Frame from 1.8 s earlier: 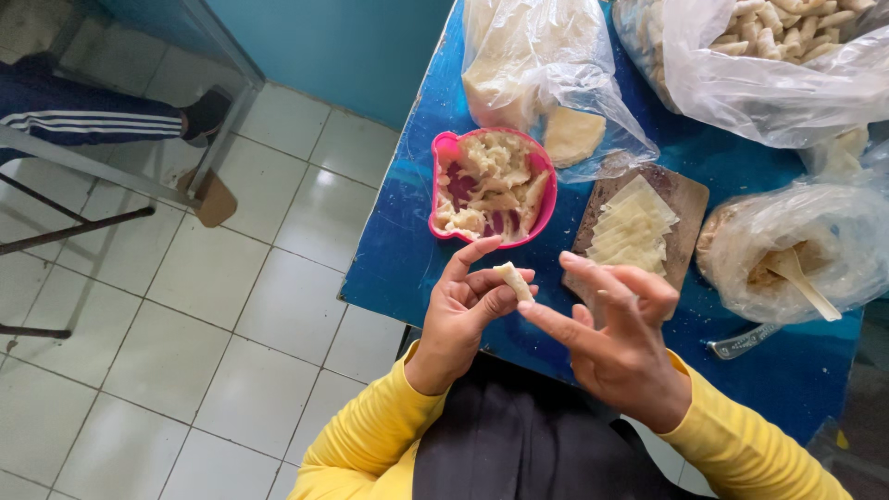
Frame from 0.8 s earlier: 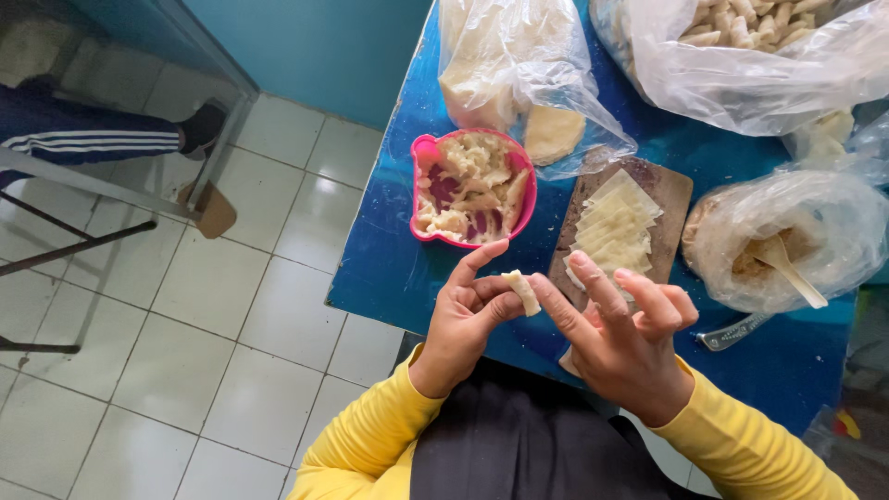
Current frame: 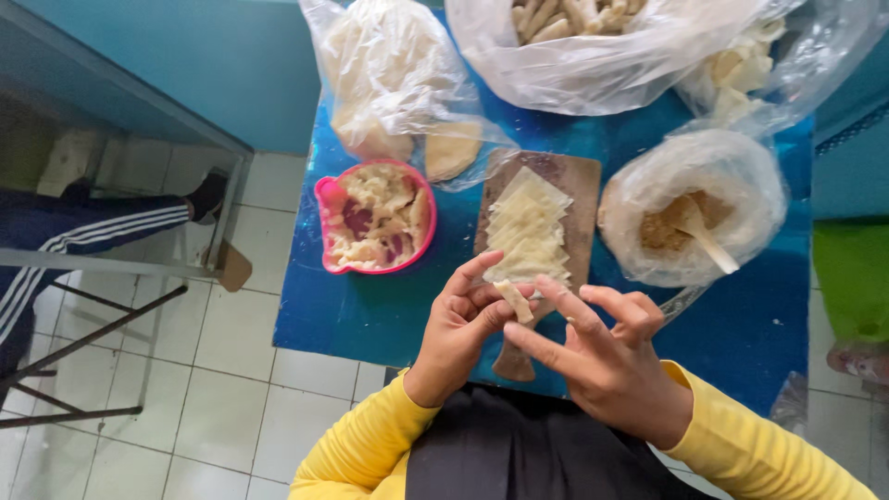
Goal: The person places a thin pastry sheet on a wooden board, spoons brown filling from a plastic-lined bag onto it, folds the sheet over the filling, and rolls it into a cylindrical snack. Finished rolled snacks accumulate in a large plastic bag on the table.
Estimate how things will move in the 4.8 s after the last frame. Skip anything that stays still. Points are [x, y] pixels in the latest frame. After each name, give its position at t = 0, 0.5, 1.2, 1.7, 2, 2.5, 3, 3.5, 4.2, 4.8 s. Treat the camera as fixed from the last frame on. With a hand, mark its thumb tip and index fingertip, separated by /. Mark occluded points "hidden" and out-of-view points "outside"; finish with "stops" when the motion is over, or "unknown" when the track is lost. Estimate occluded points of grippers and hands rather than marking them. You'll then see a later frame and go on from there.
white plastic spoon: [706, 236] [706, 236] [706, 236] [706, 236] [716, 246] [721, 235] [741, 262] [572, 286] [566, 299] [699, 250]
pastry sheet roll: [514, 300] [504, 249] hidden hidden hidden hidden hidden hidden hidden hidden
left hand: [507, 309]/[500, 254] [500, 260]/[497, 213] [513, 281]/[512, 266] [503, 300]/[510, 288] [520, 296]/[506, 286] [517, 297]/[508, 285] [512, 295]/[507, 286] [521, 288]/[514, 284] [503, 296]/[505, 283] [521, 298]/[518, 290]
right hand: [580, 322]/[512, 316] [636, 330]/[594, 322] [587, 309]/[546, 268] [637, 308]/[615, 278] [721, 269]/[769, 260] [755, 237]/[747, 233] [828, 284]/[801, 281] [610, 312]/[606, 299] [593, 345]/[587, 332] [655, 299]/[687, 273]

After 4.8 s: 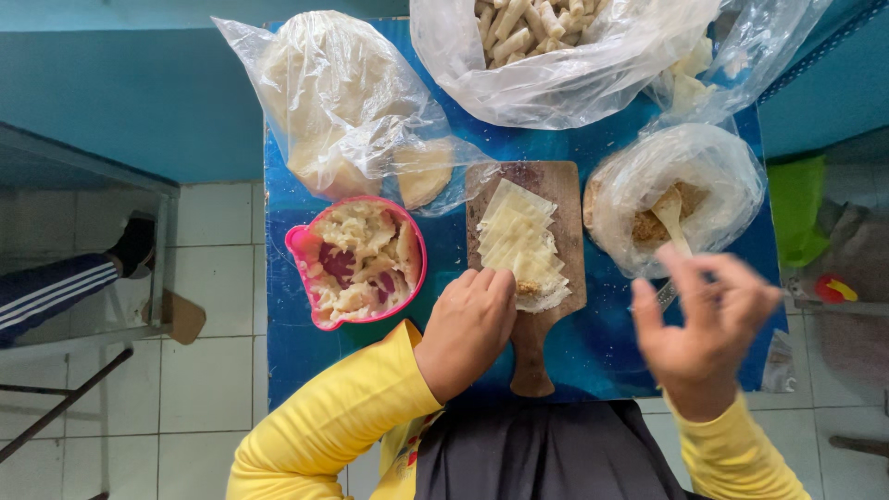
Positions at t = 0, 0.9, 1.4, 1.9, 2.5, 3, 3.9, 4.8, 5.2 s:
left hand: [509, 301]/[506, 295] [514, 304]/[536, 267] [520, 299]/[538, 262] [524, 290]/[537, 257] [520, 291]/[531, 266] [515, 298]/[528, 284] [511, 313]/[521, 290] [515, 288]/[513, 283] [515, 283]/[510, 279]
right hand: [639, 281]/[666, 253] [546, 298]/[561, 277] [548, 295]/[562, 268] [550, 292]/[562, 261] [540, 295]/[551, 259] [539, 296]/[558, 249] [549, 306]/[536, 288] [547, 297]/[550, 277] [536, 305]/[542, 282]

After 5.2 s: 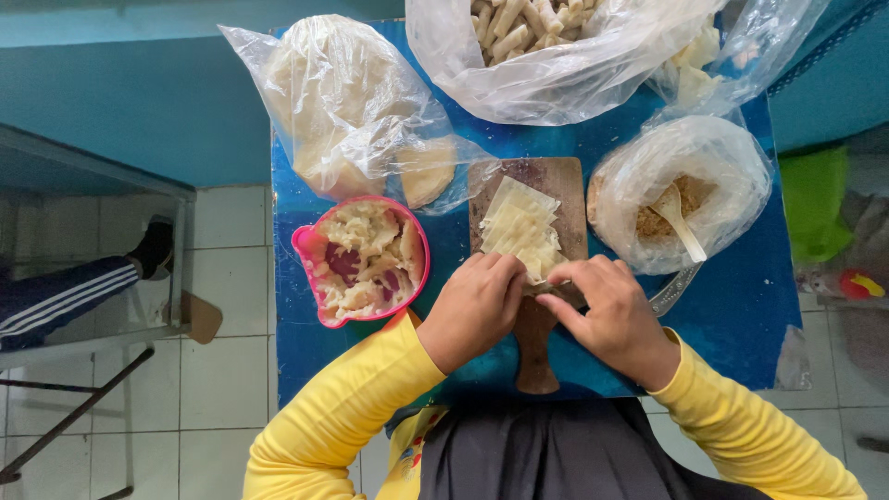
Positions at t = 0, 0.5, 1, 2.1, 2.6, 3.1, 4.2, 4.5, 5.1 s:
pastry sheet roll: [536, 287] [530, 279] [528, 285] [528, 290] [524, 289] [525, 277] [525, 257] [523, 242] [550, 284]
left hand: [521, 280]/[517, 276] [524, 278]/[518, 274] [506, 295]/[521, 280] [514, 302]/[515, 290] [514, 292]/[516, 279] [507, 293]/[516, 275] [507, 276]/[516, 253] [517, 266]/[516, 228] [530, 295]/[540, 267]
right hand: [544, 303]/[549, 279] [537, 276]/[548, 273] [554, 292]/[534, 273] [539, 290]/[528, 279] [536, 290]/[530, 277] [537, 278]/[532, 269] [545, 268]/[529, 248] [545, 254]/[529, 234] [621, 250]/[631, 233]

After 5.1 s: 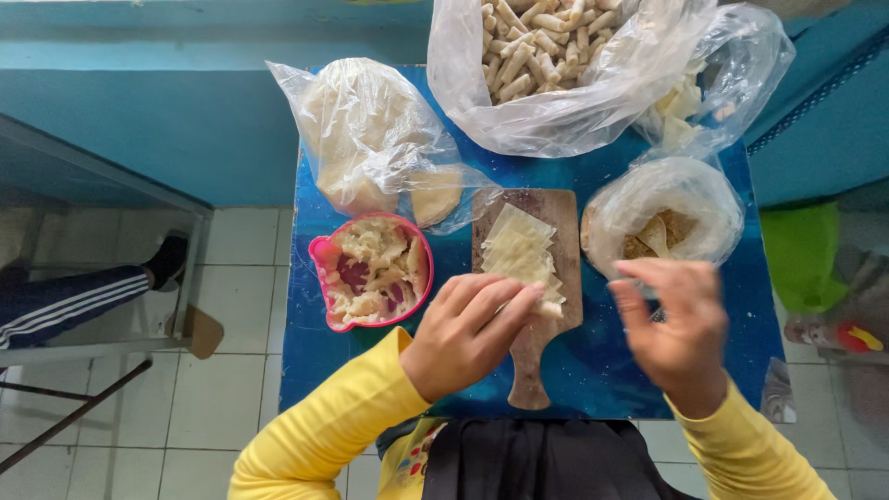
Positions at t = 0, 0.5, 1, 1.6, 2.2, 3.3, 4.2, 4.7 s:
white plastic spoon: [657, 240] [660, 243] [664, 229] [660, 268] [550, 299] [641, 260] stops
left hand: [526, 316]/[536, 288] [575, 46]/outside [515, 279]/[501, 278] [501, 302]/[487, 294] [499, 301]/[491, 295] [524, 306]/[535, 277] [524, 319]/[523, 303] [523, 294]/[517, 290]
right hand: [614, 280]/[623, 264] [649, 263]/[666, 244] [680, 226]/[672, 220] [736, 269]/[711, 266] [578, 325]/[564, 314] [562, 312]/[570, 300] [547, 311]/[541, 296] [538, 293]/[547, 293]

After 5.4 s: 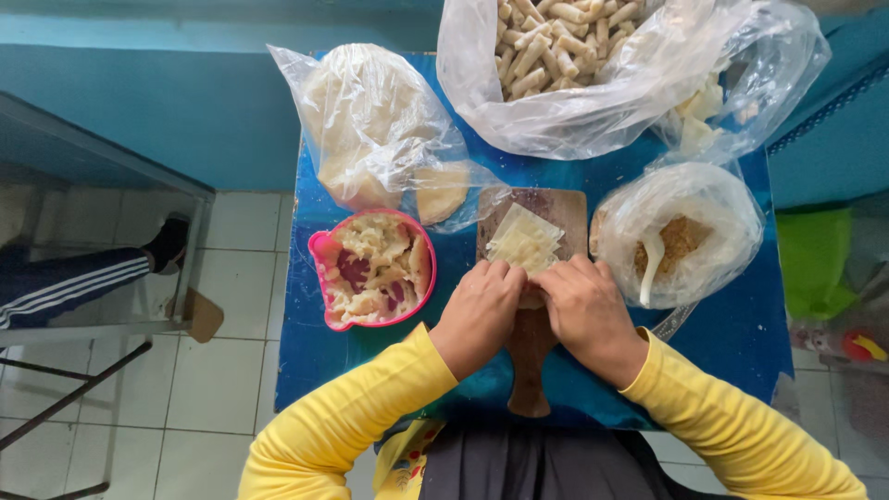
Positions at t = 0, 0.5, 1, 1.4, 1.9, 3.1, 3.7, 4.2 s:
pastry sheet roll: [529, 285] [531, 291] [532, 291] [531, 288] [532, 278] [504, 283] [411, 289] [426, 293]
left hand: [511, 301]/[517, 288] [513, 311]/[525, 297] [509, 309]/[520, 293] [508, 304]/[517, 286] [510, 298]/[520, 278] [485, 292]/[489, 262] [403, 306]/[397, 282] [416, 304]/[413, 274]
right hand: [540, 291]/[533, 282] [545, 302]/[535, 289] [545, 293]/[539, 282] [545, 292]/[537, 280] [545, 285]/[534, 271] [526, 289]/[521, 248] [466, 300]/[447, 281] [464, 309]/[458, 291]

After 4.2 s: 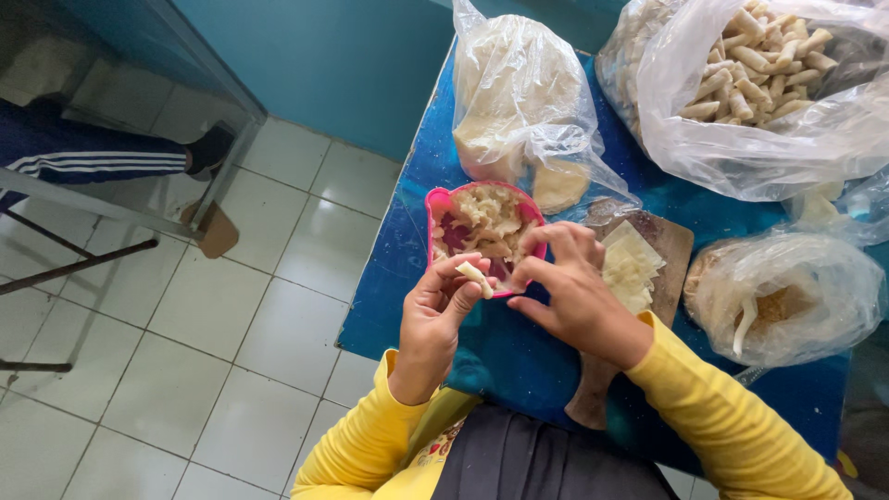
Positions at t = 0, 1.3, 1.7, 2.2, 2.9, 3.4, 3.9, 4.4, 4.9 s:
pastry sheet roll: [475, 278] [509, 303] [506, 299] [620, 188] [526, 288] [520, 314] [515, 338] [522, 254] hidden
left hand: [478, 285]/[481, 256] [512, 308]/[520, 287] [512, 303]/[523, 285] [612, 201]/[641, 184] [546, 202]/[588, 171] [523, 293]/[520, 275] [504, 347]/[497, 345] [494, 265]/[498, 236] [711, 84]/[765, 41]
right hand: [515, 305]/[518, 286] [577, 334]/[551, 312] [593, 338]/[581, 317] [570, 320]/[576, 284] [566, 285]/[559, 263] [524, 269]/[502, 259] [511, 276]/[514, 274] [618, 282]/[595, 266] [620, 297]/[609, 256]

